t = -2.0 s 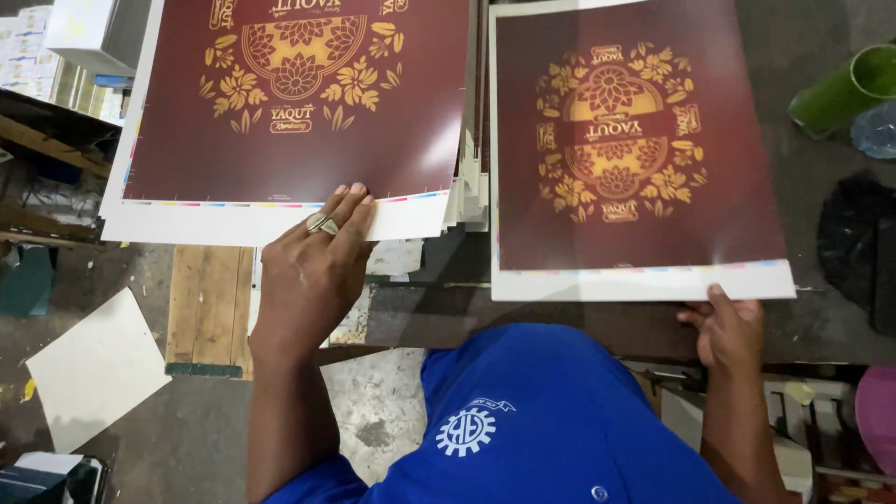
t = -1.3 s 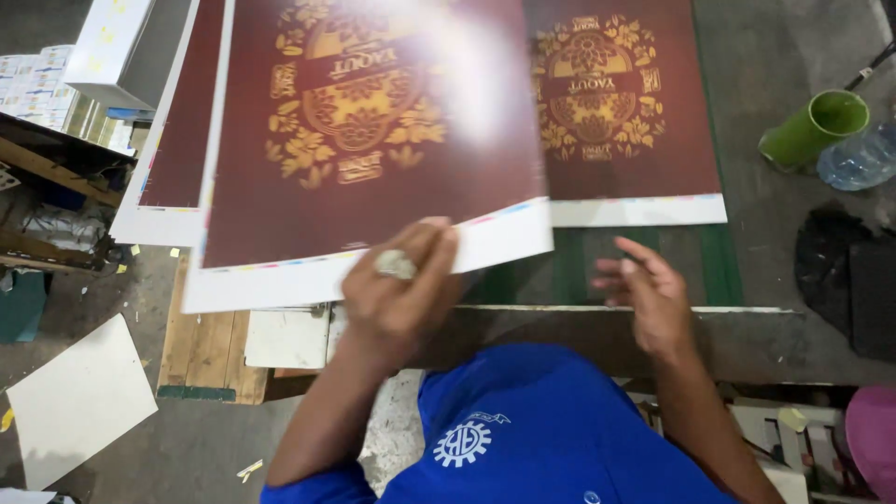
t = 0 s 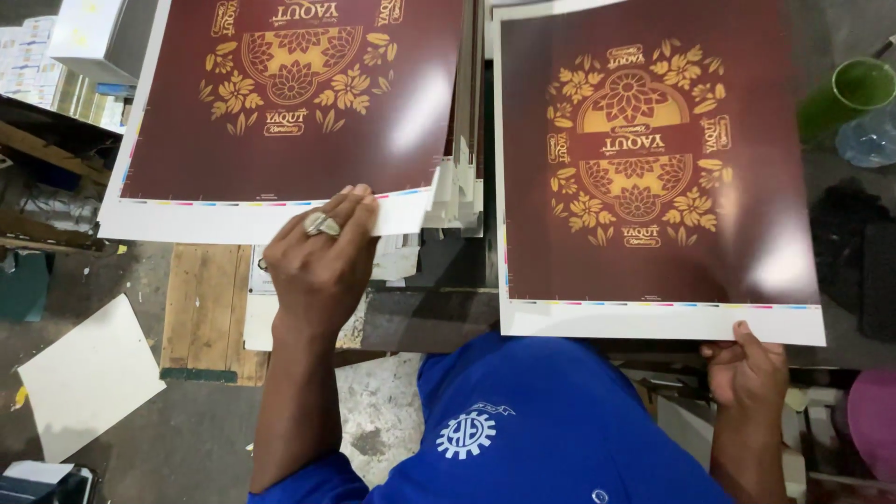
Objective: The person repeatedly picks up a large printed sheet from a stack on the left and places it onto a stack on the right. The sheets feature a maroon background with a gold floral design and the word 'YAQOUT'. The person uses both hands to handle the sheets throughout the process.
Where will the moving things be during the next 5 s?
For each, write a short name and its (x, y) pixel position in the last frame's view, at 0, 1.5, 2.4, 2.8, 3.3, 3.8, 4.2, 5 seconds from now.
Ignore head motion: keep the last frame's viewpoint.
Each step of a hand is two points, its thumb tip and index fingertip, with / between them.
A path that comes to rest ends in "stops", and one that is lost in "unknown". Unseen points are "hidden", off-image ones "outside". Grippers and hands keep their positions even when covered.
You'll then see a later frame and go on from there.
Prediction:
maroon and gold printed sheet: (644, 154) (645, 59) hidden hidden hidden hidden hidden hidden
maroon and gold printed sheet: (297, 77) (413, 101) (670, 131) (627, 163) (609, 107) (644, 72) (644, 72) hidden
maroon and gold printed sheet: hidden (181, 107) (297, 80) (299, 80) (292, 79) (396, 87) (495, 93) (648, 159)
maroon and gold printed sheet: hidden hidden hidden hidden hidden (170, 106) (170, 106) (304, 79)
left hand: (366, 209)/(369, 193) (584, 296)/(570, 240) (374, 227)/(372, 188) (369, 246)/(374, 201) (346, 235)/(356, 206) (527, 247)/(536, 207) (494, 309)/(471, 248) (353, 237)/(369, 202)
right hand: (739, 323)/(740, 321) (598, 246)/(581, 212) (788, 325)/(803, 312) (749, 314)/(758, 305) (723, 237)/(720, 228) (607, 251)/(591, 218) (681, 248)/(676, 229) (748, 324)/(754, 319)

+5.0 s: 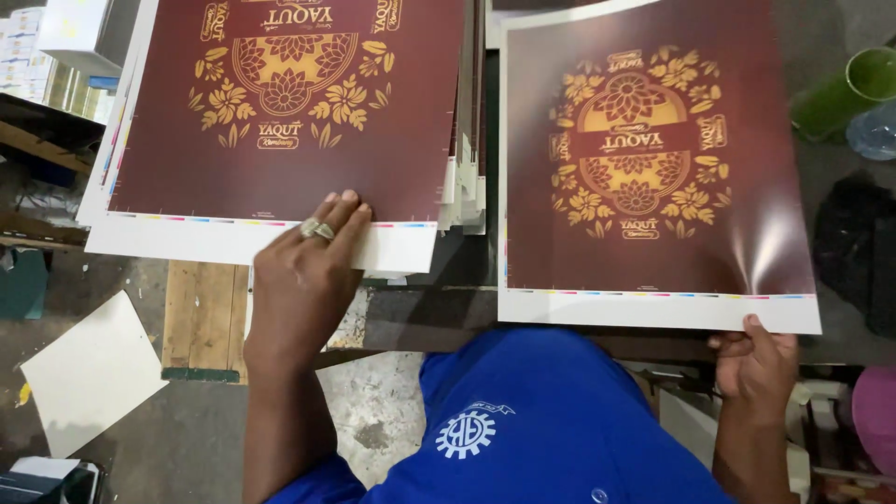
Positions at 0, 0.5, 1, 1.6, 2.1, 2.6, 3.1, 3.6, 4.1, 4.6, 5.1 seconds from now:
maroon and gold printed sheet: (644, 154) (615, 139) (599, 81) (599, 81) hidden hidden hidden hidden hidden hidden hidden
maroon and gold printed sheet: (287, 77) (287, 79) (297, 88) (471, 96) (642, 111) (637, 153) (612, 114) (604, 65) (604, 65) hidden hidden
maroon and gold printed sheet: hidden hidden (117, 135) (117, 135) (274, 79) (291, 69) (281, 69) (325, 82) (398, 87) (620, 78) (624, 151)
maroon and gold printed sheet: hidden hidden hidden hidden hidden hidden hidden (130, 121) (130, 121) (266, 55) (274, 64)
left hand: (345, 238)/(360, 202) (349, 245)/(357, 210) (381, 247)/(390, 223) (485, 298)/(472, 237) (396, 265)/(352, 187) (355, 204)/(360, 187) (357, 229)/(367, 197) (433, 236)/(435, 209) (540, 305)/(532, 254) (426, 281)/(382, 195) (351, 215)/(356, 198)
right hand: (748, 317)/(754, 312) (718, 278)/(728, 261) (679, 255)/(692, 235) (666, 243)/(666, 220) (758, 306)/(765, 298) (741, 308)/(753, 292) (709, 248)/(719, 234) (631, 242)/(633, 216) (593, 235)/(576, 219) (746, 284)/(753, 275) (739, 319)/(735, 313)

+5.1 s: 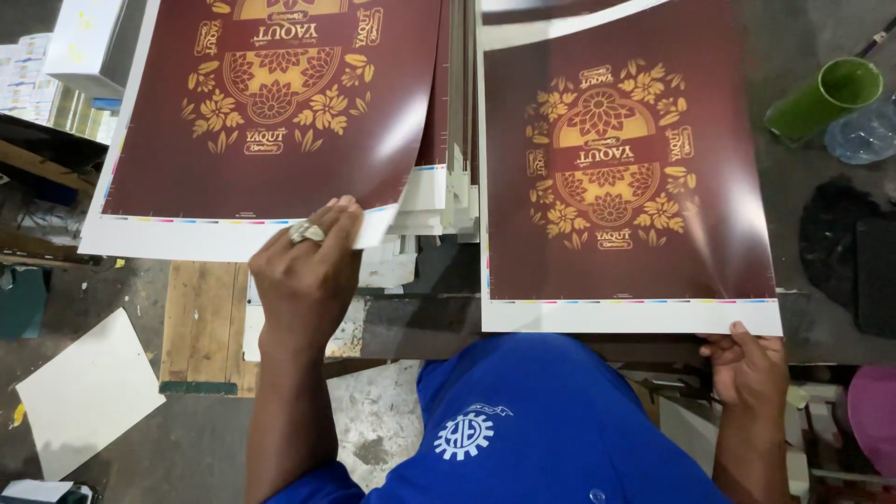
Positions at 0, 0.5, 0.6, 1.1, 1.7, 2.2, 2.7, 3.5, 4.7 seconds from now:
maroon and gold printed sheet: (616, 161) (600, 142) (595, 124) (578, 76) (578, 76) hidden hidden hidden hidden
maroon and gold printed sheet: (277, 81) (271, 91) (269, 94) (264, 95) (414, 119) (623, 110) (610, 166) (581, 85) hidden
maroon and gold printed sheet: hidden hidden hidden (392, 170) (392, 170) (261, 88) (269, 90) (257, 94) (584, 116)
maroon and gold printed sheet: hidden hidden hidden hidden hidden hidden hidden (384, 172) (267, 90)
left hand: (351, 226)/(356, 209) (357, 253)/(367, 216) (355, 248)/(364, 217) (330, 236)/(322, 214) (540, 336)/(528, 268) (412, 289)/(365, 205) (353, 227)/(357, 211) (306, 234)/(312, 203) (407, 278)/(363, 210)
right hand: (735, 325)/(732, 319) (719, 279)/(721, 262) (715, 253)/(714, 239) (655, 257)/(661, 237) (607, 245)/(596, 216) (767, 292)/(776, 280) (732, 313)/(743, 295) (691, 227)/(709, 219) (762, 284)/(781, 243)

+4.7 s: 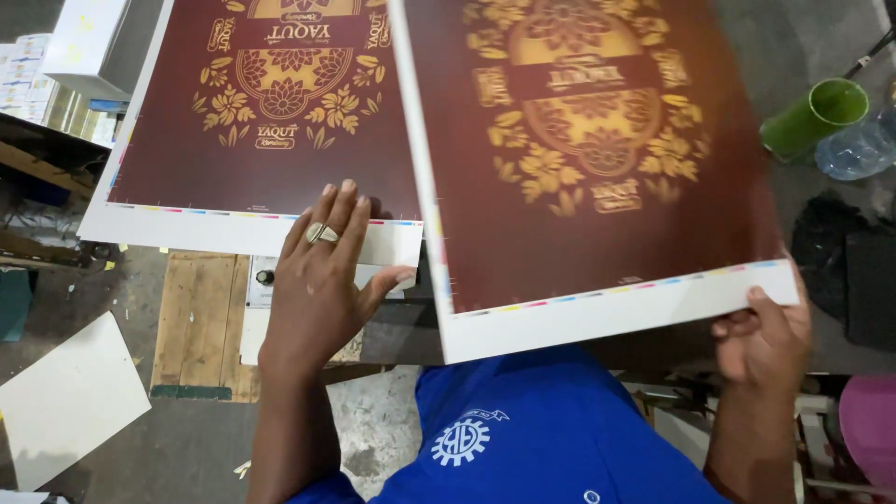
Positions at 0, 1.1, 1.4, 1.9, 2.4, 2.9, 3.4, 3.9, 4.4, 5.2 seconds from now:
maroon and gold printed sheet: (595, 112) (608, 103) (587, 71) (574, 1) outside outside hidden hidden hidden hidden
maroon and gold printed sheet: (280, 77) (297, 78) (290, 53) (288, 2) (240, 5) (400, 92) (644, 68) (591, 107) (568, 36) outside
maroon and gold printed sheet: hidden hidden hidden (128, 154) (128, 154) (128, 154) (187, 75) (246, 66) (265, 87) (448, 56)
left hand: (409, 271)/(368, 202) (336, 260)/(349, 220) (334, 219)/(337, 198) (385, 183)/(384, 157) (410, 197)/(397, 169) (538, 330)/(538, 274) (409, 285)/(348, 204) (308, 255)/(319, 206) (327, 294)/(320, 250) (528, 299)/(522, 251)
right hand: (752, 289)/(770, 251) (726, 229)/(745, 208) (683, 251)/(712, 235) (625, 144)/(647, 122) (582, 153)/(592, 122) (640, 249)/(622, 239) (765, 266)/(765, 261) (679, 251)/(680, 240) (654, 134)/(646, 132) (604, 232)/(587, 211)

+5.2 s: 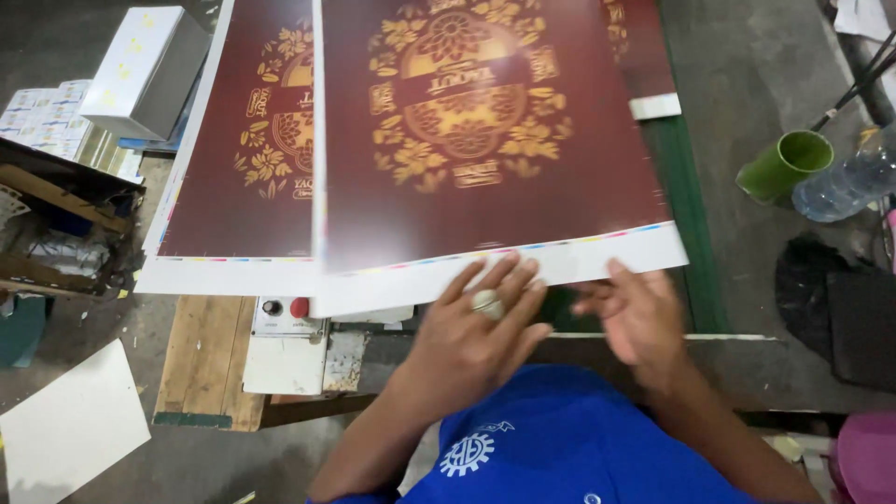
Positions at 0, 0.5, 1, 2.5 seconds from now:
maroon and gold printed sheet: (469, 101) (606, 178) (586, 166) hidden
maroon and gold printed sheet: (252, 126) (323, 125) (326, 132) (590, 147)
left hand: (539, 324)/(534, 277) (377, 303)/(366, 250) (359, 301)/(365, 254) (408, 274)/(360, 212)
right hand: (608, 265)/(591, 245) (706, 344)/(715, 328) (677, 291)/(683, 280) (705, 322)/(707, 312)

